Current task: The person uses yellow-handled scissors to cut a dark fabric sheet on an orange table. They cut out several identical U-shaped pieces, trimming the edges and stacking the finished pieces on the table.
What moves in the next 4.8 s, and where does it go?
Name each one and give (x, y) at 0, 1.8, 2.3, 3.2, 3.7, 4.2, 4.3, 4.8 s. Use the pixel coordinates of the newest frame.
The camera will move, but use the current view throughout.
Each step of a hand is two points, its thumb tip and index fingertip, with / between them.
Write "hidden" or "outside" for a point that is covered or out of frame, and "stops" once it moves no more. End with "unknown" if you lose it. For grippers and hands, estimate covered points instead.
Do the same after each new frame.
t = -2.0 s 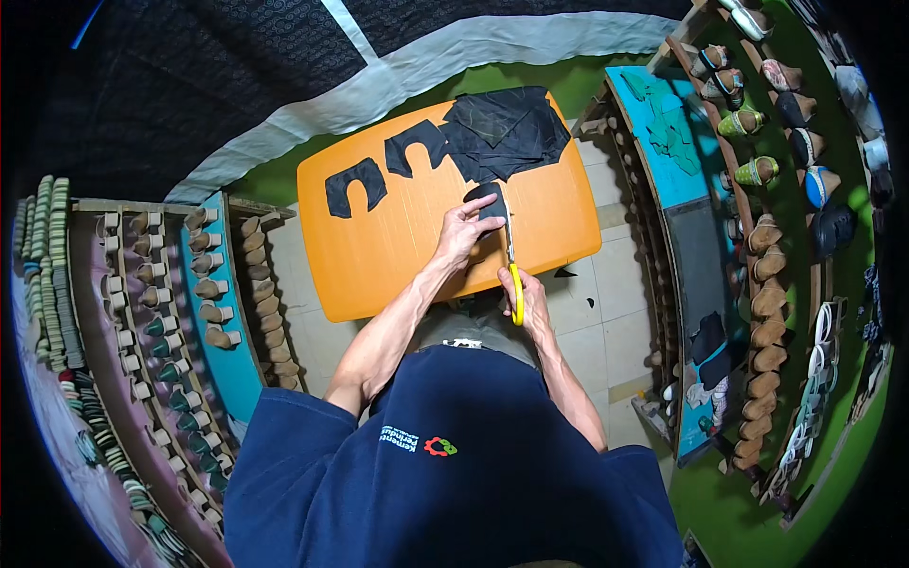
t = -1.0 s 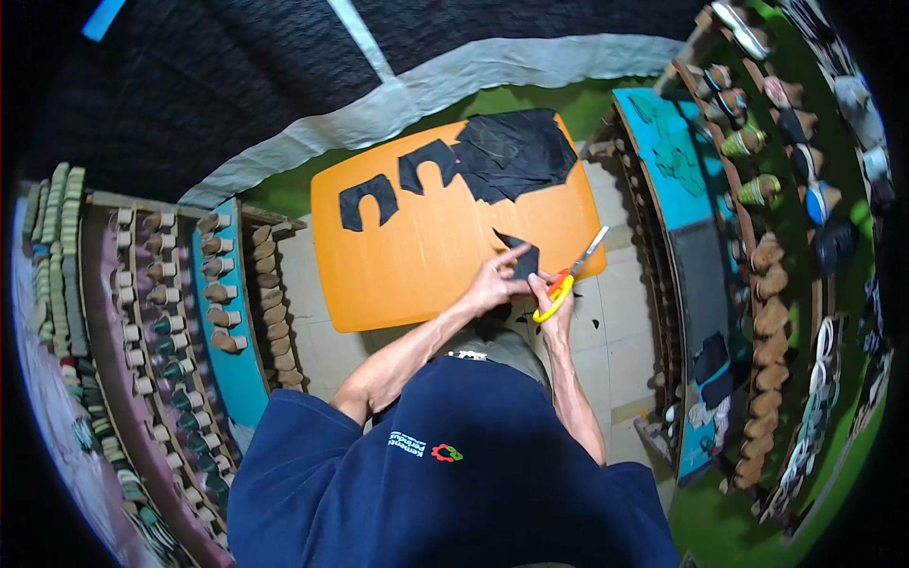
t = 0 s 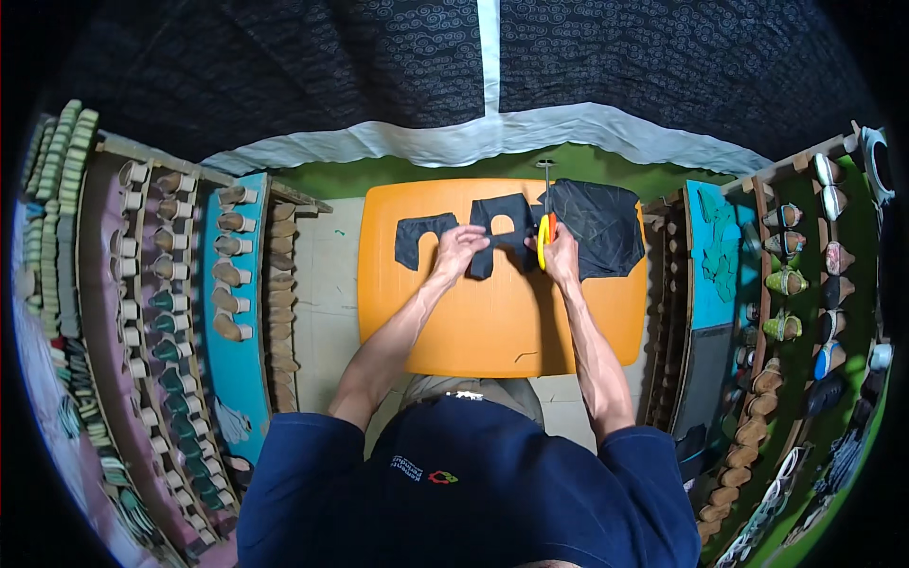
yellow-handled scissors: (545, 220) (553, 338) (540, 344) (543, 357) (528, 374) stops
U-shaped dark fabric piece: (507, 241) (498, 208) stops
U-shaped dark fabric piece: (425, 226) (410, 275) (425, 299) (448, 318) (483, 340) (502, 348) stops
left hand: (489, 242)/(484, 230) (412, 275)/(404, 275) (411, 298)/(407, 299) (480, 327)/(472, 319) (494, 334)/(494, 318) (510, 345)/(517, 314) (513, 349)/(521, 316) (517, 350)/(526, 318)
right hand: (529, 239)/(546, 232) (547, 349)/(561, 338) (535, 358)/(547, 346) (533, 372)/(547, 367) (519, 386)/(522, 387) (523, 388)/(521, 398) stops

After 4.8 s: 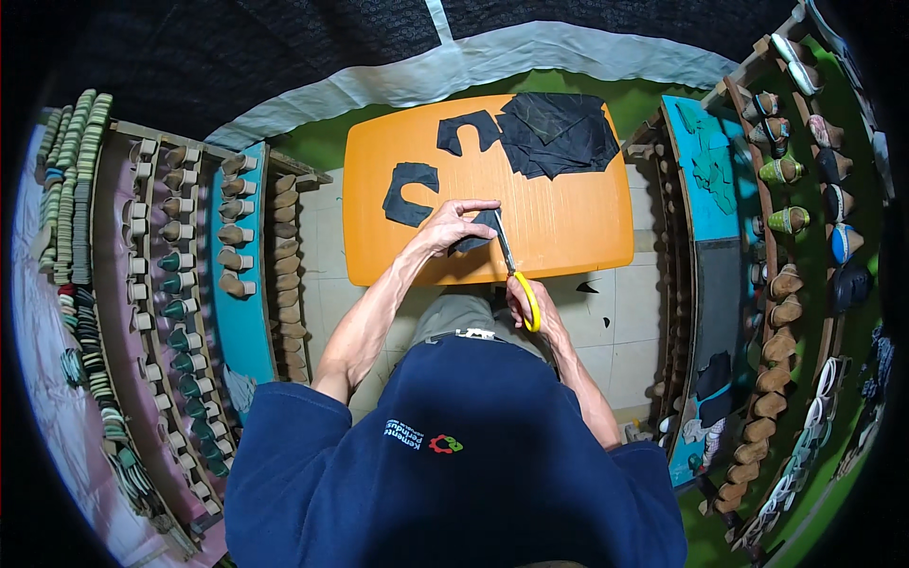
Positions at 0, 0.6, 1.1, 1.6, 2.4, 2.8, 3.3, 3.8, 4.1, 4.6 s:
yellow-handled scissors: (513, 271) (516, 270) (518, 268) (520, 266) (525, 263) (528, 260) (533, 264) (541, 242) (555, 234) (569, 227)
U-shaped dark fabric piece: (479, 229) (485, 225) (488, 224) (494, 232) (502, 232) (503, 229) (501, 230) (503, 224) (511, 268) (517, 258)
left hand: (493, 236)/(500, 207) (497, 232)/(502, 201) (502, 227)/(503, 198) (504, 231)/(504, 217) (511, 234)/(512, 215) (509, 232)/(512, 211) (501, 236)/(509, 214) (505, 224)/(480, 210) (485, 225)/(450, 223) (499, 261)/(498, 252)
right hand: (509, 278)/(511, 300) (509, 276)/(516, 297) (512, 274)/(517, 296) (522, 268)/(509, 289) (523, 265)/(520, 290) (521, 266)/(526, 290) (526, 267)/(532, 292) (505, 265)/(523, 251) (522, 255)/(537, 246) (534, 245)/(548, 240)

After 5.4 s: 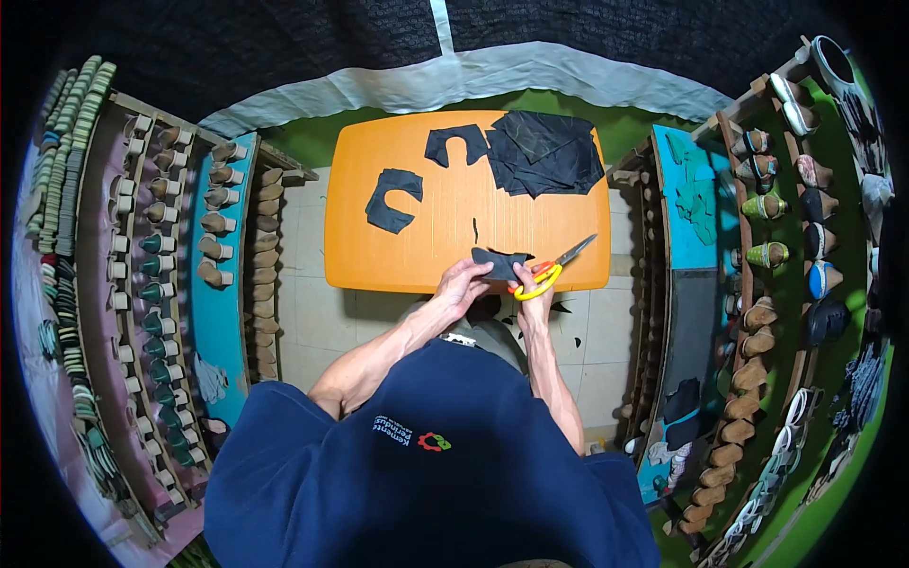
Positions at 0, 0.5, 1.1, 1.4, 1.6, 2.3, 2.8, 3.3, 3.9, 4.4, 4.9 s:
yellow-handled scissors: (554, 268) (520, 252) (520, 259) (519, 258) (519, 257) (522, 256) (541, 264) (547, 247) (530, 235) (505, 150) (495, 182)
U-shaped dark fabric piece: (500, 264) (499, 212) (506, 219) (504, 220) (506, 220) (508, 223) (501, 232) (502, 263) (479, 247) (462, 162) (458, 132)
left hand: (487, 263)/(485, 258) (498, 207)/(503, 183) (511, 218)/(513, 193) (510, 218)/(512, 193) (510, 216)/(513, 192) (513, 221)/(512, 190) (506, 233)/(490, 191) (453, 250)/(482, 261) (464, 254)/(466, 236) (447, 176)/(448, 161) (398, 219)/(403, 205)
right hand: (521, 264)/(531, 267) (507, 258)/(501, 267) (505, 262)/(506, 281) (502, 264)/(505, 278) (502, 265)/(504, 278) (507, 261)/(511, 280) (535, 255)/(519, 266) (519, 279)/(526, 261) (500, 257)/(516, 250) (485, 172)/(503, 168) (489, 185)/(500, 182)

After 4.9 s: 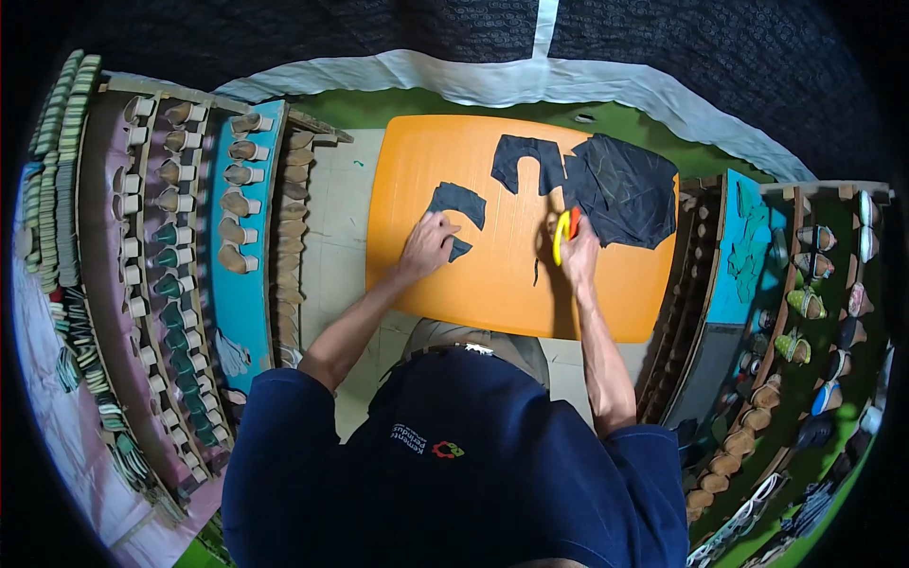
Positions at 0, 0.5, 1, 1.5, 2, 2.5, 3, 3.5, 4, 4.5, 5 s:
yellow-handled scissors: (565, 220) (537, 283) (555, 304) (572, 306) (580, 313) (579, 318) (573, 314) (549, 311) (546, 312) (550, 339) (542, 347)
U-shaped dark fabric piece: (442, 209) (446, 231) (506, 320) (520, 349) (518, 325) (511, 327) stops
U-shaped dark fabric piece: hidden hidden (437, 211) (437, 211) (437, 211) (434, 213) (432, 218) (485, 282) (512, 348) (512, 319) (534, 307)
left hand: (450, 240)/(457, 224) (456, 254)/(449, 245) (510, 278)/(508, 259) (508, 324)/(511, 307) (493, 283)/(509, 264) (429, 236)/(421, 215) (425, 241)/(416, 217) (479, 299)/(475, 283) (505, 331)/(505, 315) (521, 297)/(526, 276) (534, 301)/(545, 266)
right hand: (559, 224)/(571, 220) (531, 297)/(545, 284) (535, 309)/(542, 313) (548, 318)/(562, 319) (559, 322)/(568, 319) (562, 327)/(568, 324) (558, 324)/(564, 319) (532, 317)/(534, 319) (514, 332)/(533, 321) (537, 349)/(536, 345) (537, 356)/(529, 361)

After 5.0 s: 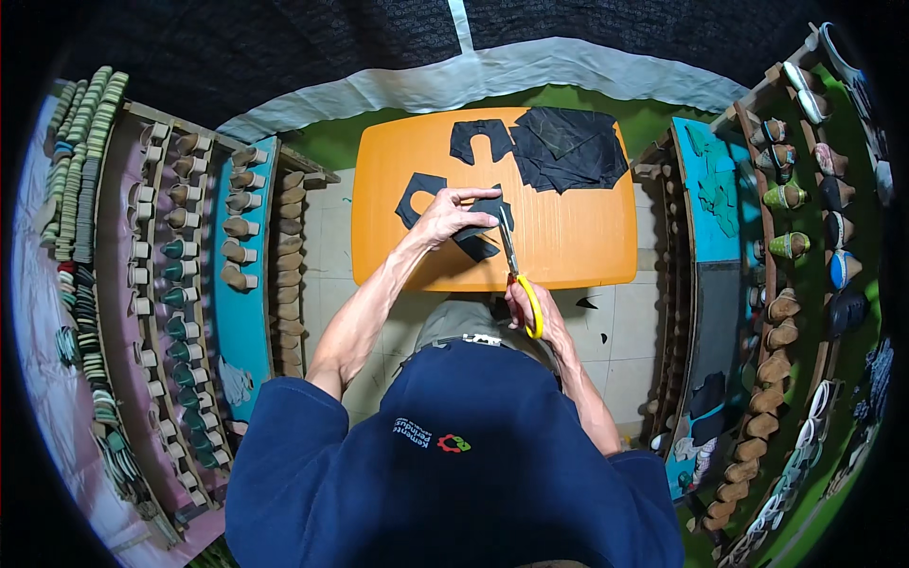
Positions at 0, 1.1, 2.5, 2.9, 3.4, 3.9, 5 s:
yellow-handled scissors: (517, 277) (517, 275) (528, 264) (528, 262) (534, 263) (557, 278) (539, 197)
U-shaped dark fabric piece: (486, 212) (485, 212) (503, 212) (508, 224) (512, 229) (524, 249) (481, 205)
left hand: (493, 223)/(498, 196) (495, 226)/(499, 198) (512, 221)/(511, 197) (516, 228)/(516, 210) (517, 234)/(520, 213) (518, 257)/(530, 227) (461, 216)/(459, 212)
right hand: (511, 282)/(510, 300) (508, 281)/(513, 300) (521, 269)/(521, 293) (520, 269)/(516, 287) (524, 268)/(527, 292) (541, 283)/(544, 299) (514, 222)/(527, 213)

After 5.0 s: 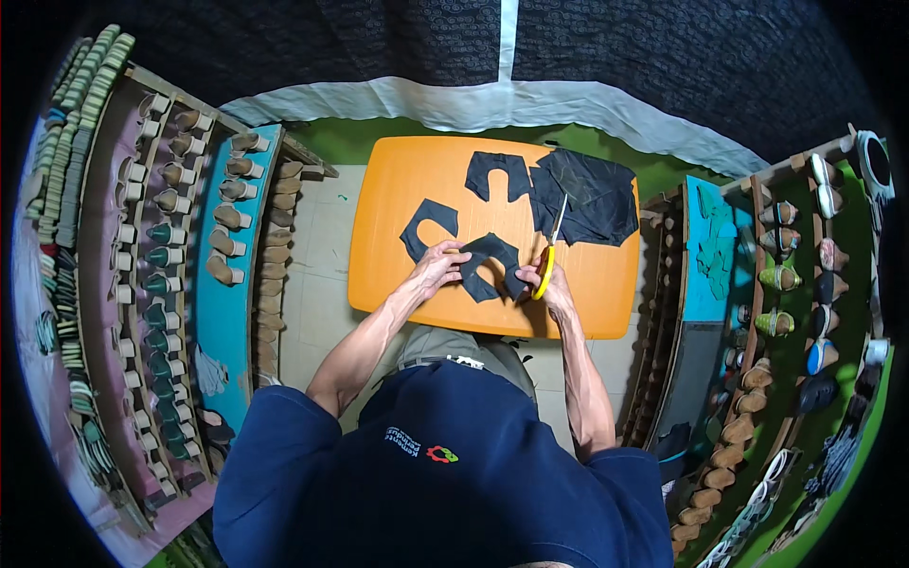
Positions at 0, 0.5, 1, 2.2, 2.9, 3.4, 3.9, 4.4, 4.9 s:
yellow-handled scissors: (550, 248) (535, 149) (537, 160) (539, 296) (544, 262) (505, 233) (556, 274) stops
U-shaped dark fabric piece: (491, 248) (498, 169) (505, 166) (496, 162) stops
U-shaped dark fabric piece: (415, 223) (415, 223) (415, 223) (418, 234) (501, 276) (475, 261) (477, 259) (481, 252) (477, 248)
left hand: (469, 256)/(466, 249) (476, 184)/(471, 189) (494, 179)/(488, 156) (419, 247)/(406, 232) (487, 290)/(490, 270) (474, 276)/(454, 256) (471, 279)/(464, 255) (467, 263)/(470, 252) (465, 244)/(472, 240)
right hand: (521, 270)/(535, 262) (519, 170)/(531, 164) (528, 177)/(541, 172) (535, 306)/(547, 302) (513, 281)/(526, 275) (514, 251)/(523, 231) (553, 292)/(569, 279) (554, 295)/(571, 281) (495, 259)/(501, 249)

